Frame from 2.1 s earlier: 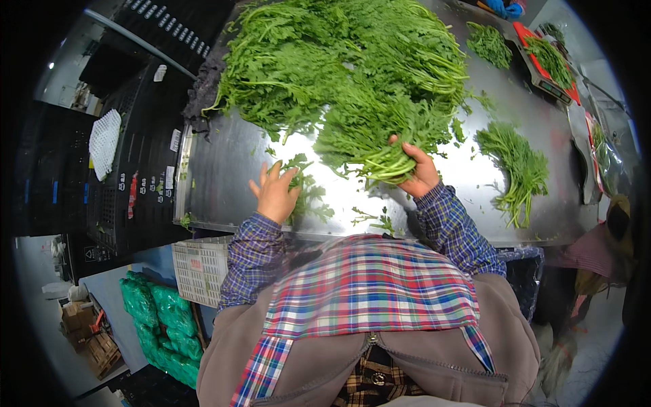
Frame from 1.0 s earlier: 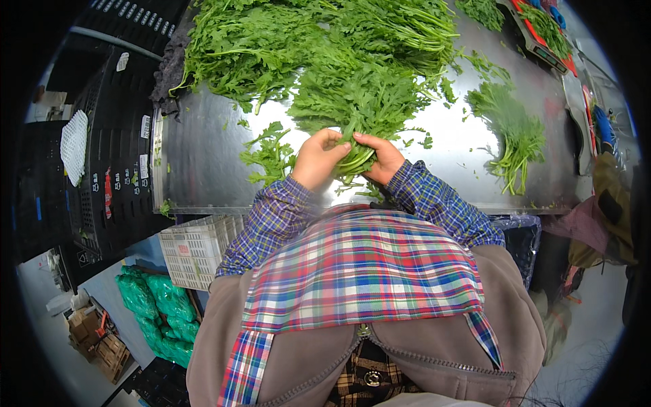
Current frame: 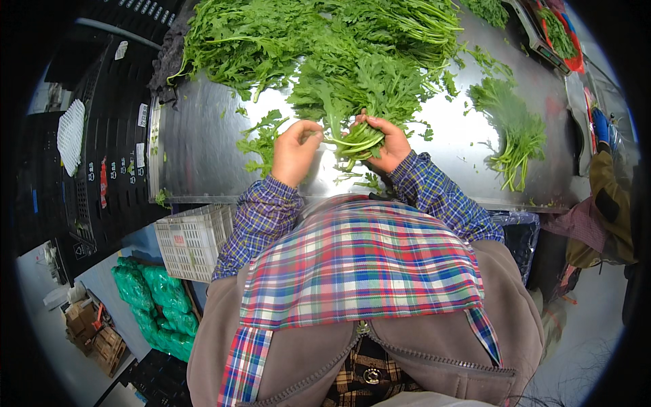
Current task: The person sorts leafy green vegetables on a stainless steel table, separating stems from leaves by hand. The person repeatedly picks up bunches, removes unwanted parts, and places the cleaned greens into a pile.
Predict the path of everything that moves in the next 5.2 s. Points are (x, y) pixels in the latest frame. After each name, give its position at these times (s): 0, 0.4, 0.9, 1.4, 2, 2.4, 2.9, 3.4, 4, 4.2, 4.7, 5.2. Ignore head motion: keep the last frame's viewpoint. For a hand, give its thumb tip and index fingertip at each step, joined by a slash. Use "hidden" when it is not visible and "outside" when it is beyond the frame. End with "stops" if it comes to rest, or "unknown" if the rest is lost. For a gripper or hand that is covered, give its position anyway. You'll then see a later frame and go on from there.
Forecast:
large bunch of leafy greens: (361, 104) (360, 99) (358, 95) (354, 102) (355, 98) (355, 96) (357, 85) (353, 90) (352, 85) (356, 88) (374, 102) (371, 101)
left hand: (320, 134)/(320, 127) (266, 147)/(264, 132) (346, 146)/(347, 140) (273, 151)/(282, 148) (339, 148)/(346, 147) (286, 155)/(283, 139) (321, 148)/(328, 158) (313, 162)/(316, 152) (322, 173)/(324, 181) (257, 167)/(256, 160) (337, 139)/(342, 123) (339, 135)/(344, 128)
right hand: (370, 117)/(361, 115) (374, 106)/(364, 107) (361, 99)/(347, 102) (355, 111)/(344, 110) (376, 96)/(361, 96) (377, 94)/(362, 93) (393, 85)/(369, 82) (381, 82)/(360, 82) (381, 79)/(358, 76) (379, 85)/(362, 80) (354, 145)/(349, 127) (361, 144)/(350, 125)

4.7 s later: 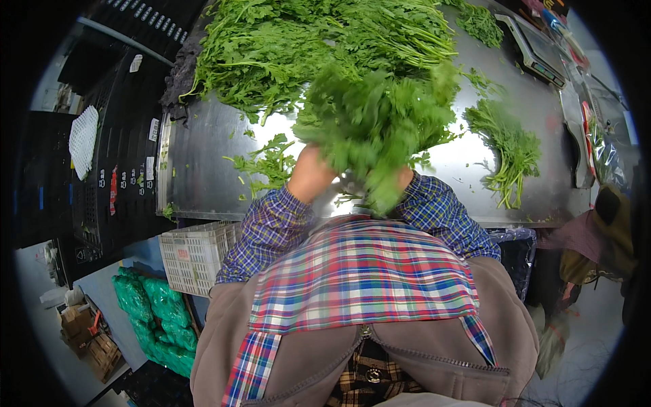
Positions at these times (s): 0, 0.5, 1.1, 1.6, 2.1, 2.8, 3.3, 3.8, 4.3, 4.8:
large bunch of leafy greens: (374, 127) (371, 127) (363, 135) (355, 131) (352, 133) (359, 132) (360, 133) (348, 133) stops
left hand: (340, 163)/(344, 148) (341, 160)/(346, 153) (336, 166)/(335, 148) (333, 159)/(338, 145) (336, 172)/(339, 159) (341, 156)/(339, 146) (355, 160)/(351, 147) (330, 155)/(337, 153) (332, 150)/(333, 145) (319, 149)/(329, 146)
right hand: (355, 168)/(350, 152) (362, 168)/(352, 149) (355, 185)/(351, 161) (363, 169)/(351, 155) (359, 178)/(351, 161) (354, 170)/(344, 164) (352, 165)/(344, 154) (366, 163)/(360, 146) (355, 157)/(355, 145) (358, 159)/(354, 146)

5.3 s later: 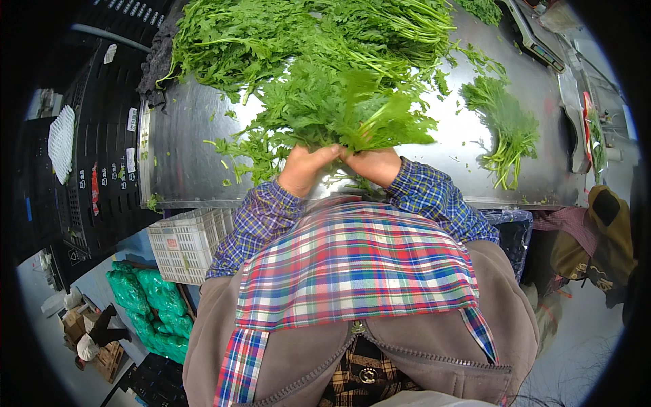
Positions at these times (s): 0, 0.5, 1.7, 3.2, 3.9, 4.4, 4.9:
large bunch of leafy greens: (341, 114) (328, 120) (345, 122) (377, 149) (376, 136) (391, 141) (386, 136)
left hand: (334, 151)/(339, 138) (313, 136)/(319, 122) (338, 162)/(343, 141) (285, 134)/(282, 118) (284, 107)/(273, 89) (364, 134)/(361, 111) (342, 116)/(329, 96)
right hand: (339, 147)/(335, 137) (335, 166)/(330, 133) (364, 178)/(331, 145) (377, 145)/(374, 141) (379, 150)/(376, 146) (373, 153)/(369, 148) (365, 150)/(363, 147)

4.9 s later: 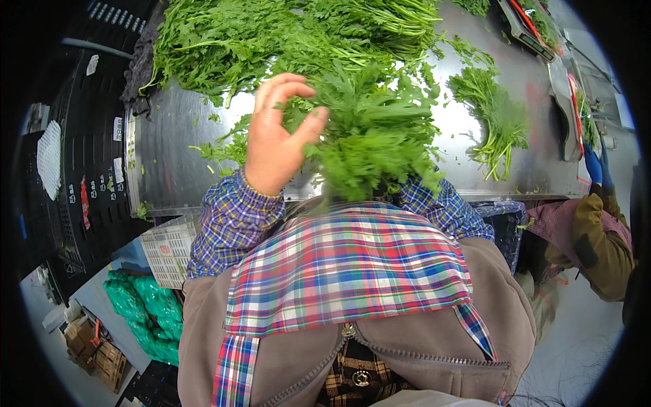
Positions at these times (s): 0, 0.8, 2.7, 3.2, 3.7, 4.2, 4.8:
large bunch of leafy greens: (371, 132) (366, 134) (401, 108) (392, 111) (381, 110) (419, 118) (511, 133)
left hand: (322, 115)/(308, 96) (347, 171)/(357, 139) (341, 166)/(356, 139) (352, 166)/(371, 139) (320, 141)/(333, 121) (311, 134)/(310, 114) (313, 149)/(315, 137)
right hand: (349, 148)/(348, 144) (344, 139)/(343, 135) (367, 140)/(364, 128) (368, 146)/(364, 132) (351, 155)/(343, 148) (409, 156)/(405, 165) (522, 147)/(524, 151)

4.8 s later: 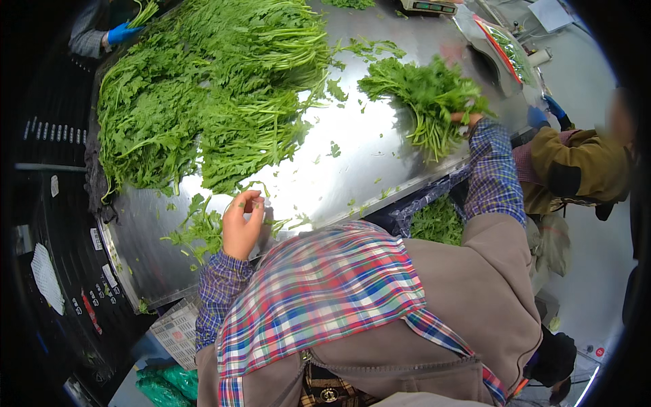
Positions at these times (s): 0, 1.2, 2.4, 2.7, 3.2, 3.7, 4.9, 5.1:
small bunch of leafy greens: (244, 163) (244, 163) (244, 163) (244, 163) (248, 154) (249, 166) (263, 151) (273, 147)
left hand: (258, 205)/(256, 193) (254, 206)/(251, 200) (277, 209)/(276, 201) (281, 204)/(284, 199) (275, 149)/(296, 160) (273, 167)/(283, 166) (285, 171)/(299, 177) (281, 186)/(292, 192)
right hand: (456, 109)/(461, 111) (471, 103)/(480, 103) (290, 135)/(286, 135) (284, 115)/(283, 112) (288, 132)/(291, 129) (298, 154)/(293, 155) (282, 147)/(265, 159) (274, 158)/(266, 160)

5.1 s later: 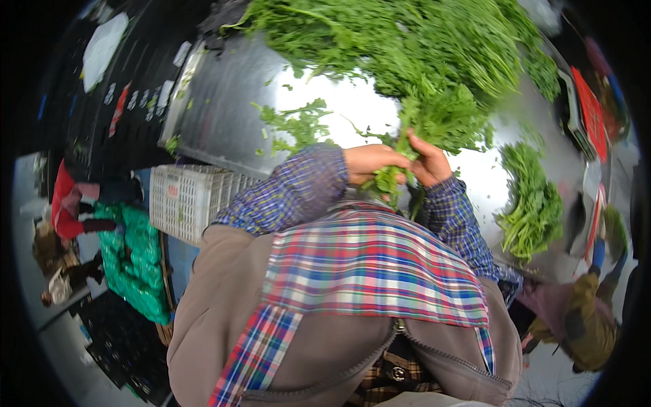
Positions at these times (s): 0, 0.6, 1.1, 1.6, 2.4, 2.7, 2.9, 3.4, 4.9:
small bunch of leafy greens: (432, 130) (450, 133) (457, 131) (456, 142) (452, 146) (457, 144) (461, 144) (456, 139) (466, 143)
left hand: (409, 162)/(409, 174) (380, 154)/(361, 163) (356, 136)/(355, 121) (354, 117)/(358, 125) (400, 147)/(401, 148) (381, 141)/(388, 148) (344, 117)/(349, 125) (404, 150)/(405, 134) (344, 147)/(349, 146)
right hand: (416, 136)/(404, 129) (418, 134)/(410, 125) (434, 130)/(429, 121) (431, 133)/(428, 124) (421, 134)/(422, 124) (432, 130)/(430, 121) (437, 129)/(435, 122) (421, 134)/(419, 124) (441, 136)/(437, 126)

